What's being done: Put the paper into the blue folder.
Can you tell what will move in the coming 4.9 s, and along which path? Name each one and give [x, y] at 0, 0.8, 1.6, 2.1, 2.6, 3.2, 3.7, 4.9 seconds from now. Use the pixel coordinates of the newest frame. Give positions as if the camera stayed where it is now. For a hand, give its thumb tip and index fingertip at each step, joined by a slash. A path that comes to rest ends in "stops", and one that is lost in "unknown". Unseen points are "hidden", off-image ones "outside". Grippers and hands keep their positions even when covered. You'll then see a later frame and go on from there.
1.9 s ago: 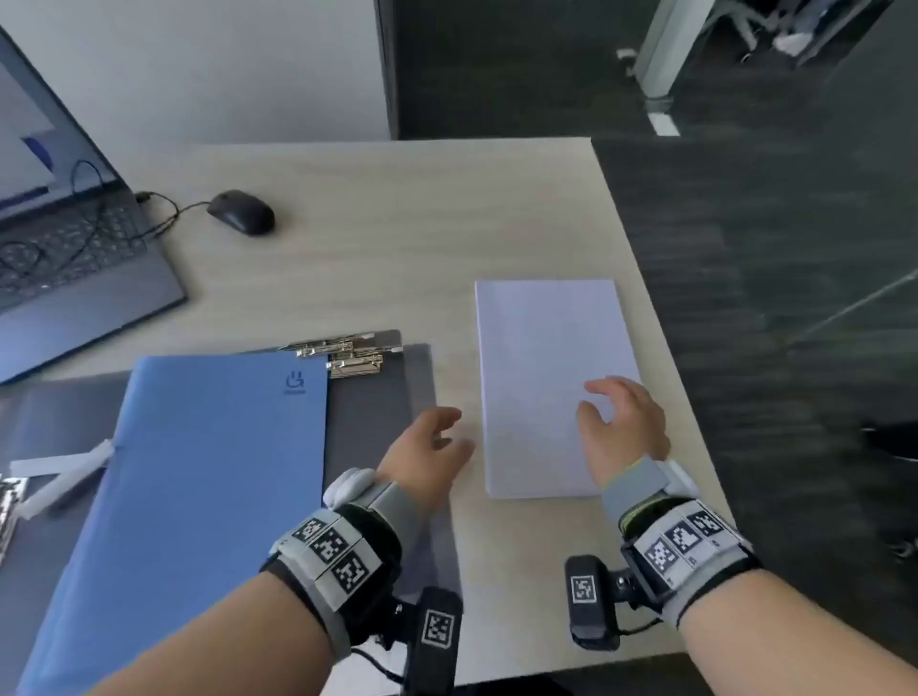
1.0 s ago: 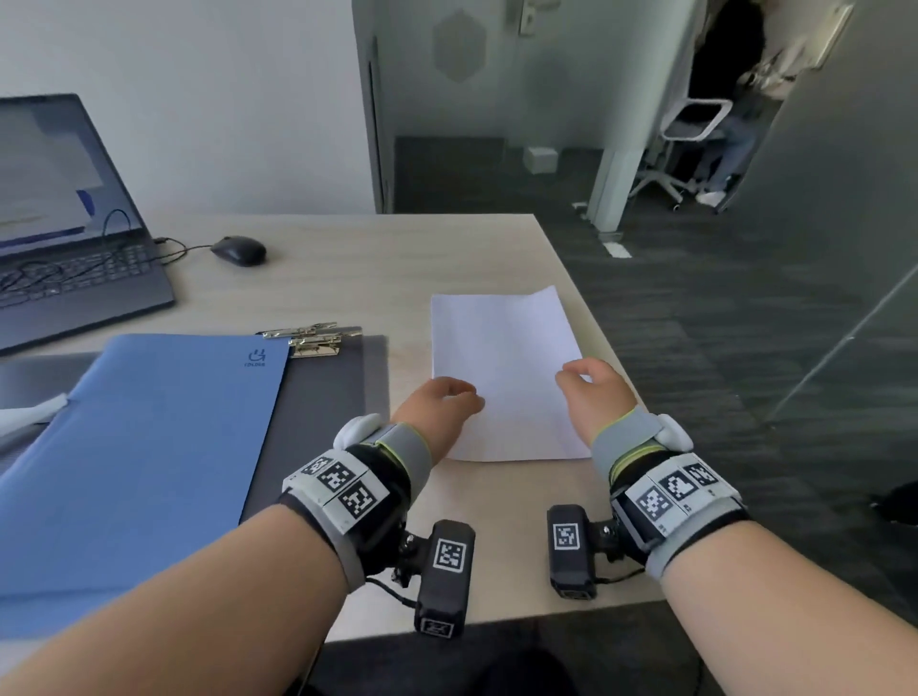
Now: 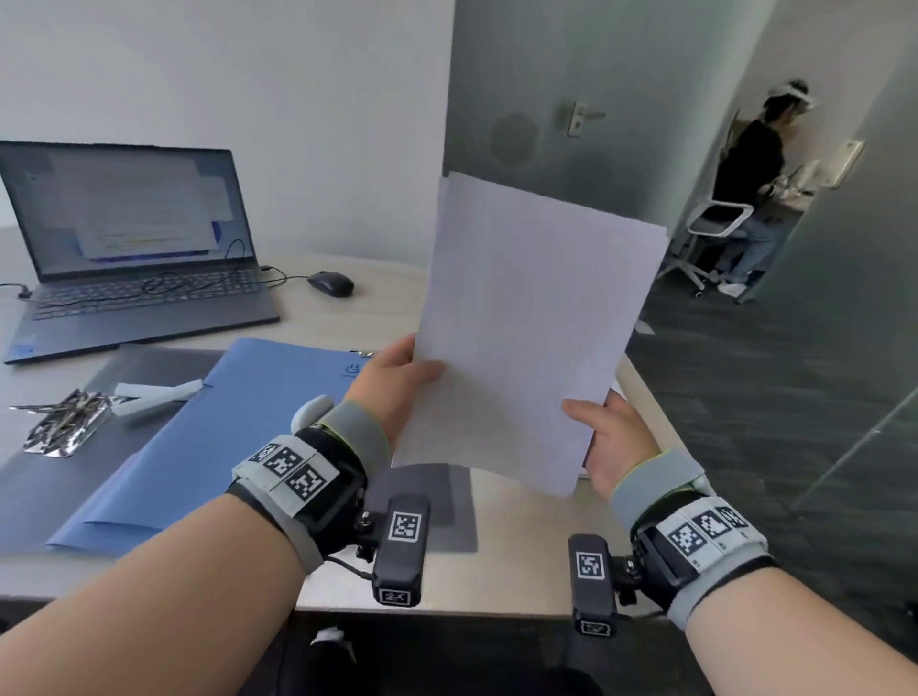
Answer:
white paper sheets: [528, 337] [454, 369] [451, 354] [457, 346] [443, 371] [373, 367] [373, 420] [482, 361]
blue folder: [237, 423] [237, 423] [237, 423] [237, 423] [237, 423] [237, 423] [237, 423] [265, 444]
left hand: [440, 374]/[455, 345] [382, 400]/[391, 372] [387, 354]/[395, 362] [403, 375]/[402, 367] [386, 385]/[386, 392] [301, 407]/[306, 412] [227, 497]/[216, 446] [140, 409]/[150, 405]
right hand: [561, 406]/[556, 384] [496, 395]/[504, 362] [482, 386]/[481, 382] [484, 397]/[487, 393] [476, 408]/[475, 406] [409, 408]/[406, 415] [397, 434]/[404, 443] [482, 385]/[486, 397]

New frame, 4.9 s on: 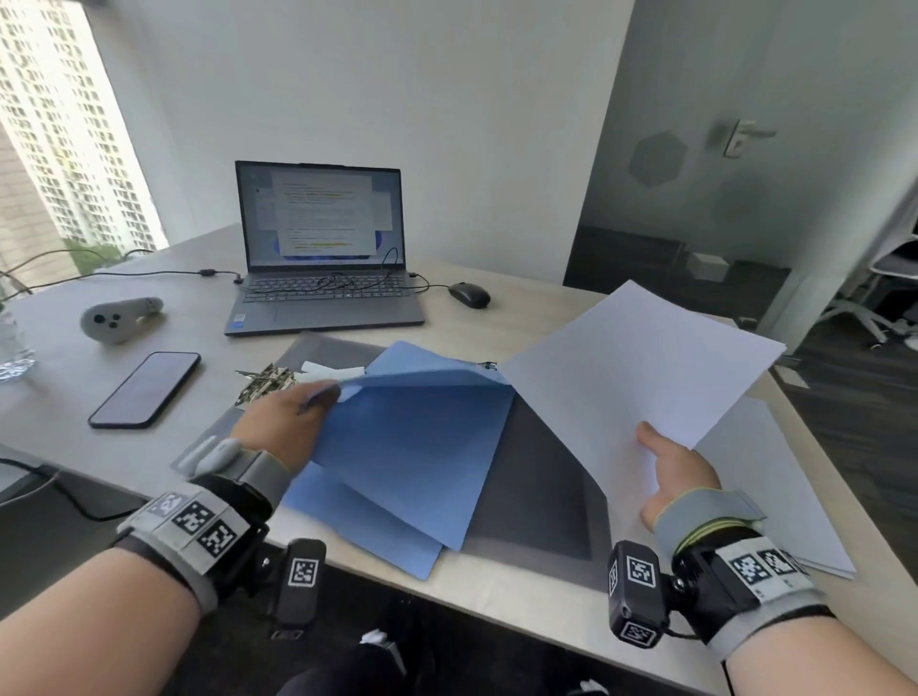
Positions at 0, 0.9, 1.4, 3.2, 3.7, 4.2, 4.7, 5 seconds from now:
white paper sheets: [638, 395] [576, 448] [544, 449] [587, 570] hidden hidden hidden hidden
blue folder: [416, 438] [444, 387] [455, 382] [545, 461] [560, 420] [564, 425] [550, 432] [540, 441]
left hand: [337, 389]/[341, 387] [400, 414]/[413, 418] [408, 420]/[419, 415] [455, 468]/[463, 438] [467, 431]/[473, 403] [465, 397]/[411, 353] [464, 413]/[459, 409] [482, 430]/[466, 414]
right hand: [640, 420]/[639, 434] [605, 473]/[606, 481] [580, 469]/[587, 481] [604, 456]/[606, 472] [616, 452]/[604, 435] [630, 454]/[618, 436] [617, 458]/[604, 440] [607, 465]/[595, 446]

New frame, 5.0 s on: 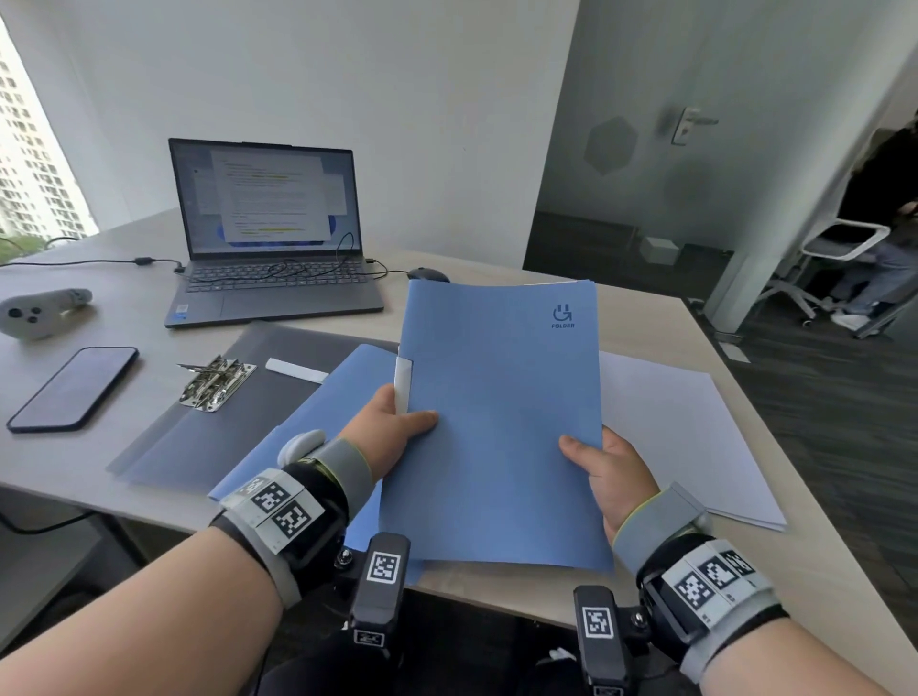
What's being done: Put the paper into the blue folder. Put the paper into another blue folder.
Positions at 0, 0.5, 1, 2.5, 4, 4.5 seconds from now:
blue folder: [498, 420] [499, 420] [502, 379] [506, 299] stops
white paper sheets: [678, 433] [678, 433] [678, 433] [678, 433] [715, 432] [706, 426]
left hand: [440, 413]/[424, 398] [425, 422]/[432, 430] [443, 382]/[446, 378] [470, 402]/[477, 403] [626, 440]/[623, 418] [605, 432]/[615, 411]
right hand: [563, 440]/[552, 422] [564, 429]/[552, 415] [584, 432]/[573, 422] [657, 403]/[649, 406] [771, 472]/[761, 455] [751, 481]/[744, 468]

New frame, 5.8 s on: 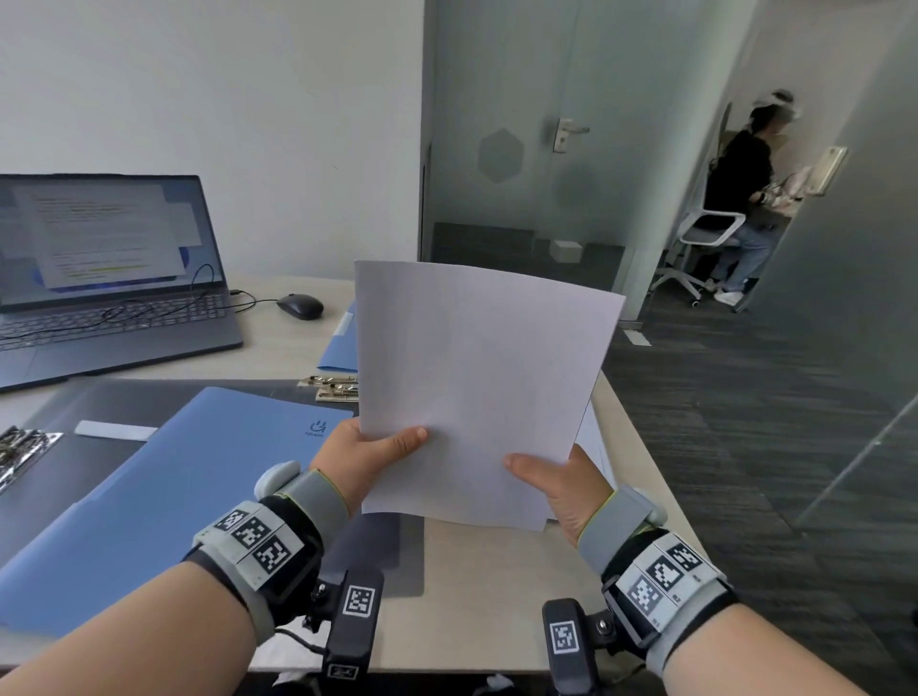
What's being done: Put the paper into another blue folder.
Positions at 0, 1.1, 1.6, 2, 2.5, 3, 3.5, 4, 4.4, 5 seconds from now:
white paper sheets: [476, 392] [360, 443] [355, 444] [431, 386] [447, 434] [484, 415] [551, 411] [405, 430] [382, 435] [377, 444]
blue folder: [179, 488] [179, 488] [189, 511] [237, 471] [320, 448] [354, 458] [337, 422] [286, 393] [255, 388] [252, 383]
left hand: [438, 432]/[423, 426] [224, 527]/[222, 485] [122, 534]/[111, 471] [128, 505]/[140, 453] [295, 497]/[287, 441] [317, 559]/[315, 468] [242, 485]/[256, 405] [226, 436]/[247, 448] [223, 447]/[241, 473] [221, 447]/[241, 460]
right hand: [503, 460]/[504, 443] [387, 476]/[387, 474] [380, 479]/[383, 482] [425, 442]/[427, 439] [460, 474]/[459, 468] [485, 461]/[486, 458] [523, 449]/[530, 451] [427, 460]/[430, 451] [401, 469]/[406, 465] [431, 468]/[426, 457]

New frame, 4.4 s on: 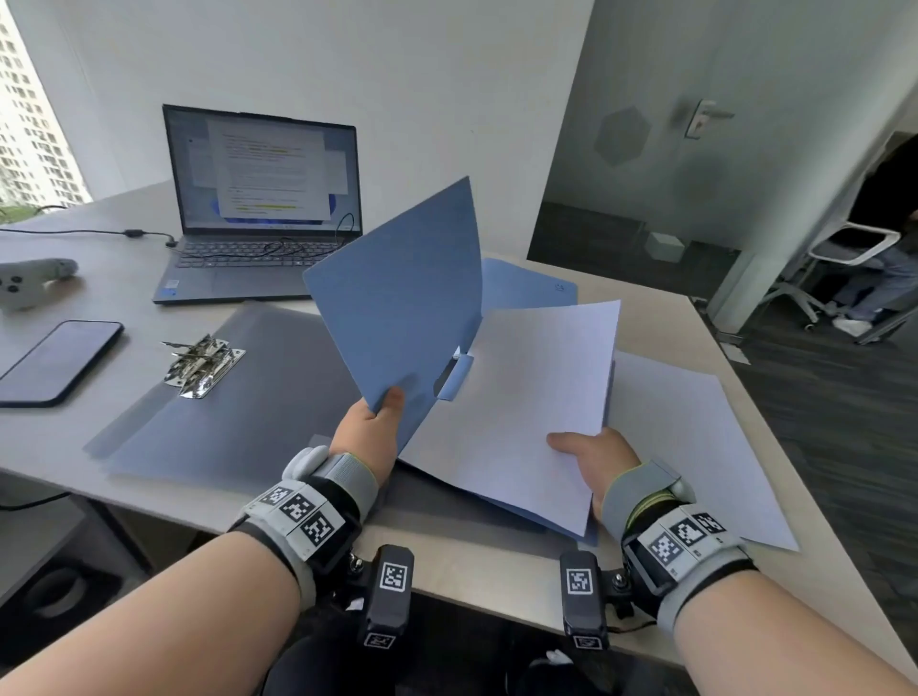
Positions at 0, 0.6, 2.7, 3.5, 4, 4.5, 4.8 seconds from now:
white paper sheets: [528, 405] [520, 413] [565, 505] hidden hidden hidden hidden
blue folder: [419, 337] [419, 333] [524, 418] [530, 394] [508, 410] [503, 405] [517, 404]
left hand: [393, 387]/[403, 414] [394, 386]/[405, 402] [457, 428]/[453, 386] [438, 384]/[408, 344] [428, 390]/[388, 379] [434, 407]/[423, 370] [454, 439]/[447, 406]
right hand: [545, 442]/[549, 438] [574, 447]/[571, 435] [591, 429]/[578, 434] [594, 438]/[587, 411] [584, 449]/[572, 423] [571, 450]/[563, 423] [581, 447]/[575, 421]

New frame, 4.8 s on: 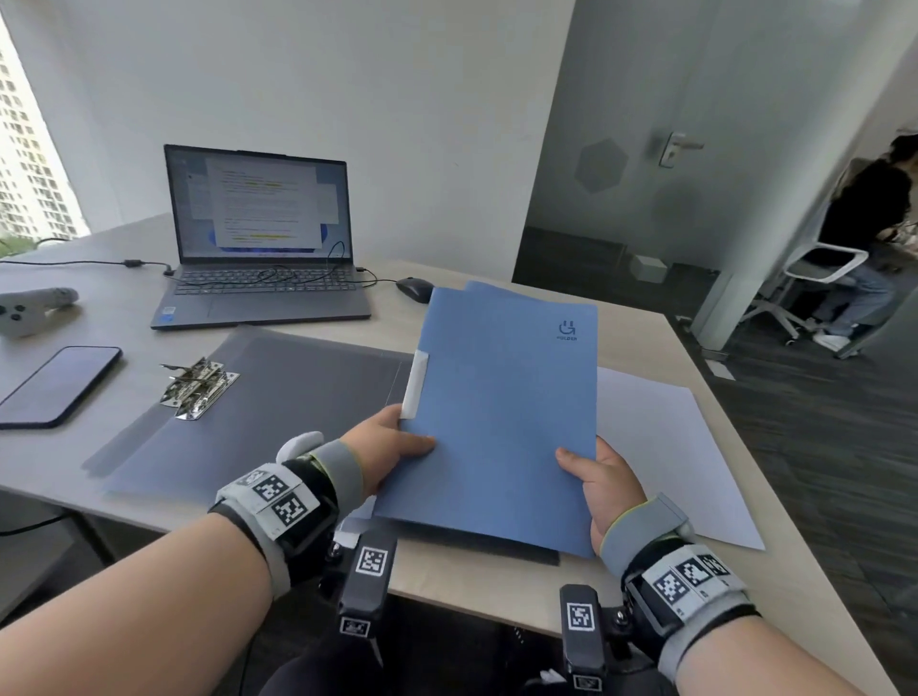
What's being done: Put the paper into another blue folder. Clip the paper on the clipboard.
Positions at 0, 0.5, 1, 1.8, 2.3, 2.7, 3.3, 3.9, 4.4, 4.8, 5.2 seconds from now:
blue folder: [498, 416] [482, 393] [508, 325] [536, 326] [536, 326] [536, 326] [536, 326] [536, 326] [536, 326] [536, 326] hidden
white paper sheets: [668, 445] [668, 445] [668, 445] [668, 445] [668, 445] [668, 445] [655, 453] [658, 454] [654, 421] [612, 385] [583, 329]
left hand: [437, 449]/[430, 419] [419, 410]/[418, 396] [440, 349]/[441, 327] [490, 355]/[499, 352] [582, 465]/[568, 452] [589, 476]/[580, 453] [593, 484]/[582, 458] [595, 488]/[585, 461] [592, 425]/[550, 404] [561, 381]/[566, 358] [504, 347]/[517, 321]
right hand: [556, 454]/[550, 431] [552, 460]/[539, 444] [560, 373]/[555, 369] [581, 371]/[574, 374] [722, 489]/[714, 476] [736, 513]/[735, 526] [735, 504]/[734, 496] [730, 489]/[723, 494] [736, 498]/[730, 476] [673, 487]/[661, 448] [613, 432]/[604, 404]

